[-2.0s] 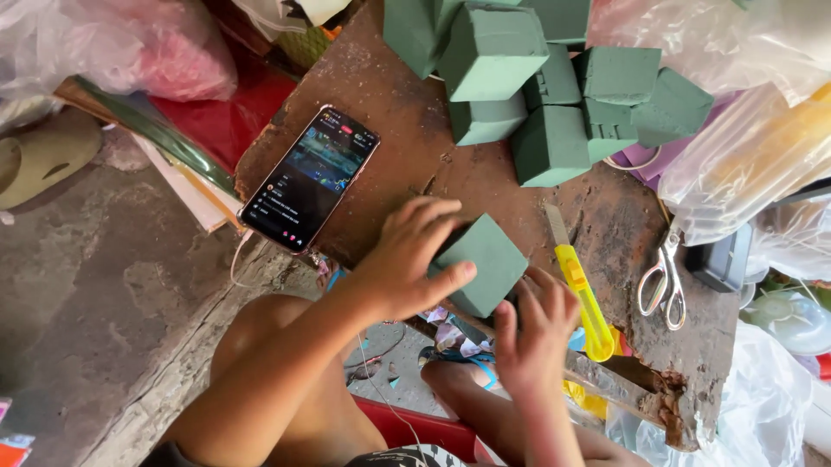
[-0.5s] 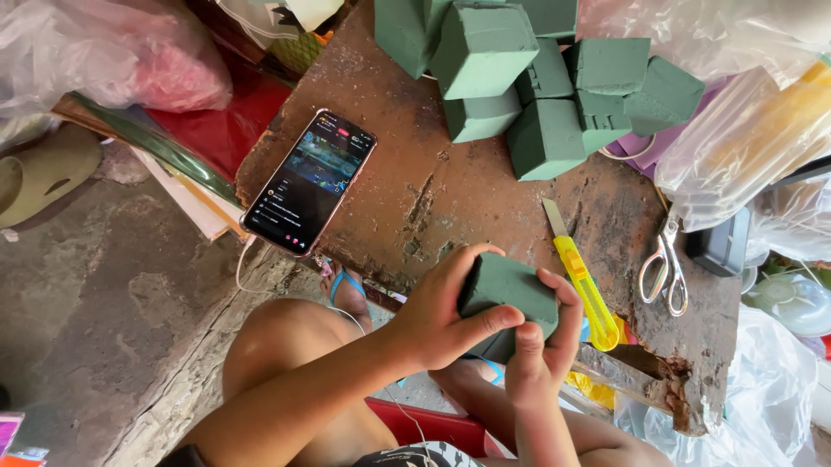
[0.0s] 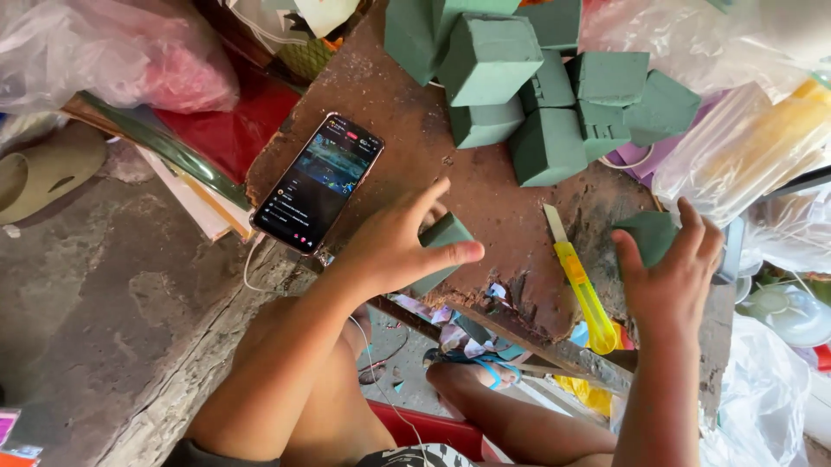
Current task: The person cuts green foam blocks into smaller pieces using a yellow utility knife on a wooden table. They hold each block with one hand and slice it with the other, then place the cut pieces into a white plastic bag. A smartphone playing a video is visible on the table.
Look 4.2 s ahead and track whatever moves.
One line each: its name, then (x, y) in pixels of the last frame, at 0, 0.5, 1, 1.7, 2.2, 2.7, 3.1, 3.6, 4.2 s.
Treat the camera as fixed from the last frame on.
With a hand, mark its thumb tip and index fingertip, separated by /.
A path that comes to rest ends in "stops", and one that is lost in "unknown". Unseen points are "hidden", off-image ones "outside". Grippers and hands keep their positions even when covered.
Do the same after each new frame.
yellow utility knife: (580, 287) (575, 275) (576, 296) (534, 324) (536, 322) (538, 322) (541, 321) (545, 318) (633, 296)
green foam half block: (441, 253) (455, 231) (466, 237) (487, 254) (490, 264) (488, 271) (488, 278) (489, 278) (503, 299)
green foam half block: (647, 240) (624, 233) stops
left hand: (477, 249)/(448, 181) (438, 261)/(435, 205) (459, 264)/(445, 227) (480, 281)/(474, 247) (489, 297)/(486, 274) (482, 300)/(484, 283) (482, 306)/(483, 291) (486, 310)/(479, 296) (493, 332)/(500, 306)
right hand: (617, 235)/(686, 203) (569, 300)/(597, 283) (584, 328)/(586, 304) (543, 354)/(553, 324) (545, 352)/(558, 324) (551, 354)/(560, 325) (556, 349)/(564, 324) (558, 345)/(565, 319) (635, 328)/(656, 307)

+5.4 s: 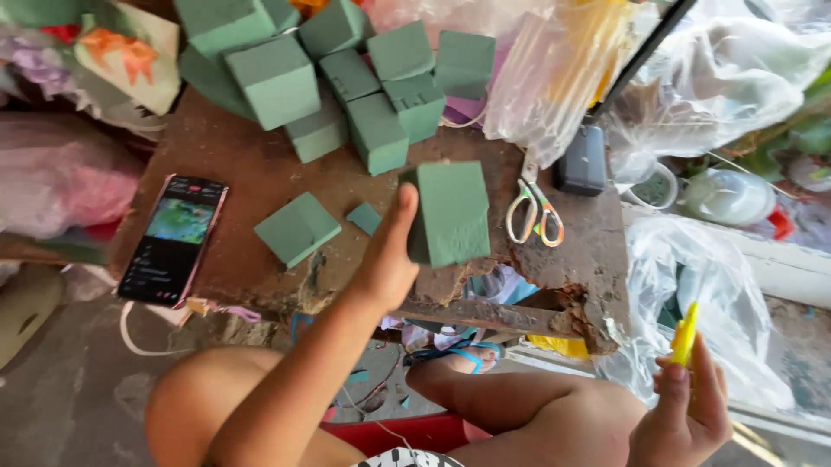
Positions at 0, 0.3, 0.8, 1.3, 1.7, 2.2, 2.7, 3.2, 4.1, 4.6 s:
yellow utility knife: (684, 335) (522, 335) (537, 315) (527, 283) (421, 214) (388, 193) (456, 353) (516, 309) (437, 262) (435, 261)
green foam half block: (448, 213) (405, 274) (396, 264) (309, 256) (187, 270) (175, 274) (195, 281) (399, 252) (407, 235) (410, 236)
left hand: (407, 195)/(445, 172) (358, 277)/(394, 225) (407, 270)/(392, 214) (319, 294)/(275, 245) (219, 291)/(134, 273) (206, 296)/(122, 279) (198, 319)/(143, 288) (390, 283)/(358, 245) (394, 261)/(367, 232) (394, 262)/(366, 233)
right hand: (675, 364)/(698, 336) (527, 370)/(540, 330) (545, 354)/(551, 318) (508, 305)/(525, 301) (419, 235)/(437, 231) (379, 229)/(399, 210) (455, 376)/(467, 363) (518, 344)/(523, 328) (463, 291)/(448, 257) (470, 290)/(446, 259)

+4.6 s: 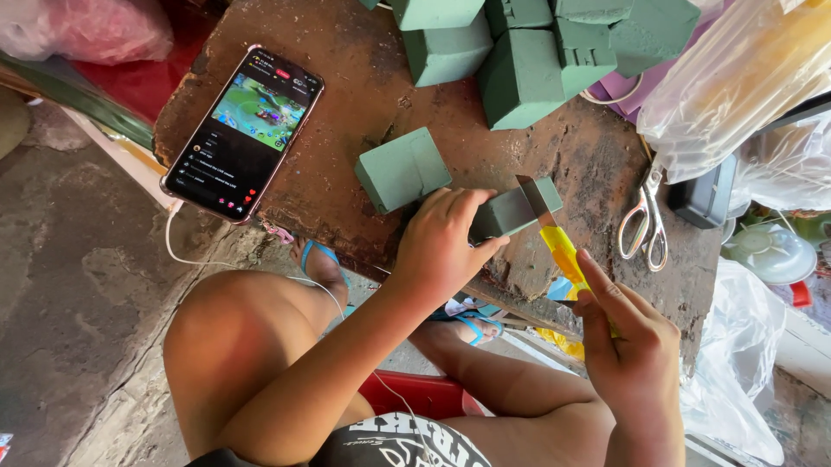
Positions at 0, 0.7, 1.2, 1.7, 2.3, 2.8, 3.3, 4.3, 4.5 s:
yellow utility knife: (564, 257) (522, 264) (590, 260) (598, 278) (483, 249) (479, 238) (478, 236) (644, 213) (628, 209)
green foam half block: (403, 170) (403, 170) (403, 170) (413, 175) (427, 194) (427, 194) (426, 193) (397, 147) (419, 145)
left hand: (502, 238)/(489, 198) (512, 234)/(494, 194) (560, 266)/(532, 183) (396, 198)/(391, 159) (425, 218)/(400, 184) (421, 222)/(399, 184) (417, 224)/(397, 186) (402, 157)/(364, 90) (437, 150)/(404, 91)
right hand: (595, 300)/(584, 260) (553, 308)/(539, 268) (609, 306)/(616, 265) (610, 325)/(625, 286) (505, 295)/(499, 254) (504, 276)/(489, 237) (504, 272)/(486, 235) (649, 246)/(667, 216) (630, 236)/(656, 209)

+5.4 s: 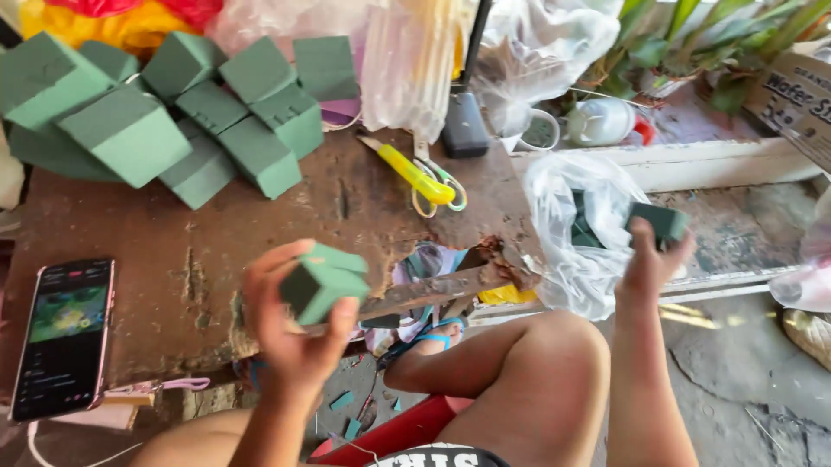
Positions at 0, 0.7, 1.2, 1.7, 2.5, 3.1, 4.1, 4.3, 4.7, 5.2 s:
yellow utility knife: (410, 173) (410, 173) (410, 173) (410, 173) (410, 173) (408, 174) (414, 200) (423, 208) (374, 285) (350, 277)
green foam half block: (323, 284) (641, 251) hidden hidden hidden hidden hidden hidden hidden hidden
notched green foam block: (47, 80) (47, 80) (47, 80) (47, 80) (142, 128) (226, 268) (240, 297) (224, 283) stops
left hand: (345, 298)/(316, 267) (576, 382)/(564, 313) outside unknown
right hand: (640, 225)/(664, 222) (646, 265)/(639, 230) (599, 215)/(629, 205) (535, 245)/(547, 229) (458, 244)/(472, 219) (432, 208)/(444, 180) (438, 222)/(448, 210) (442, 246)/(451, 237) (400, 313)/(398, 283) (379, 302)/(381, 284)

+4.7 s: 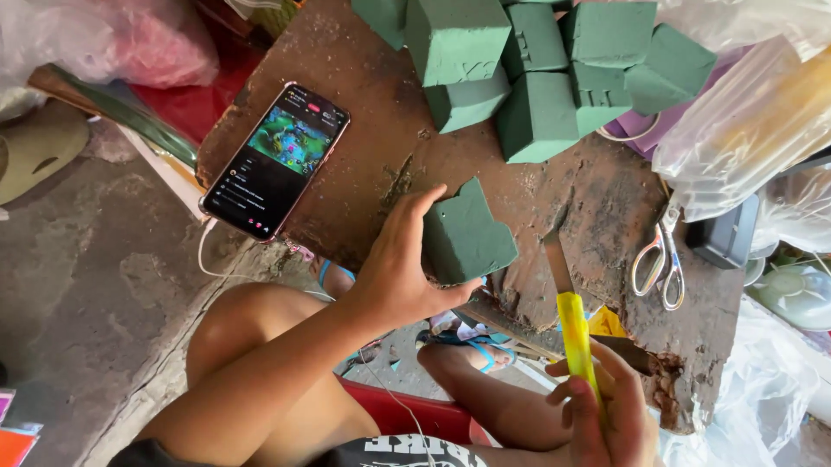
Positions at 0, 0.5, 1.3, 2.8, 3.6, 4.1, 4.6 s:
yellow utility knife: (575, 335) (558, 309) (538, 307) (545, 307) (544, 310) (541, 309) (537, 310)
right hand: (580, 380)/(588, 344) (567, 354)/(574, 334) (556, 357)/(559, 316) (570, 355)/(571, 319) (566, 357)/(571, 320) (567, 359)/(566, 320) (557, 361)/(561, 322)

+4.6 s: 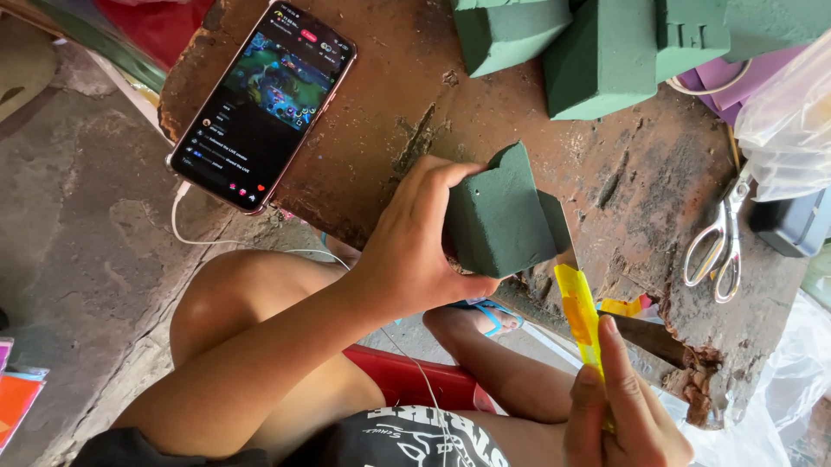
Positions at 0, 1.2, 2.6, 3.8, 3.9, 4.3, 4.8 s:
yellow utility knife: (579, 309) (525, 296) (616, 261) (616, 261) (616, 261) (616, 261) (607, 252)
notched green foam block: (501, 214) (477, 190) (514, 331) (426, 177) (426, 177) (433, 191) (485, 256)
thin green foam offcut: hidden hidden (552, 370) (452, 329) (464, 315) hidden hidden
left hand: (504, 273)/(480, 169) (481, 260)/(449, 145) (485, 390)/(535, 273) (366, 149)/(429, 149) (364, 145)/(425, 161) (394, 186)/(426, 154) (465, 313)/(472, 175)
right hand: (597, 368)/(607, 326) (556, 355)/(562, 312) (541, 399)/(565, 338) (460, 328)/(457, 318) (470, 317)/(475, 308) (512, 305)/(504, 295) (596, 292)/(636, 260)

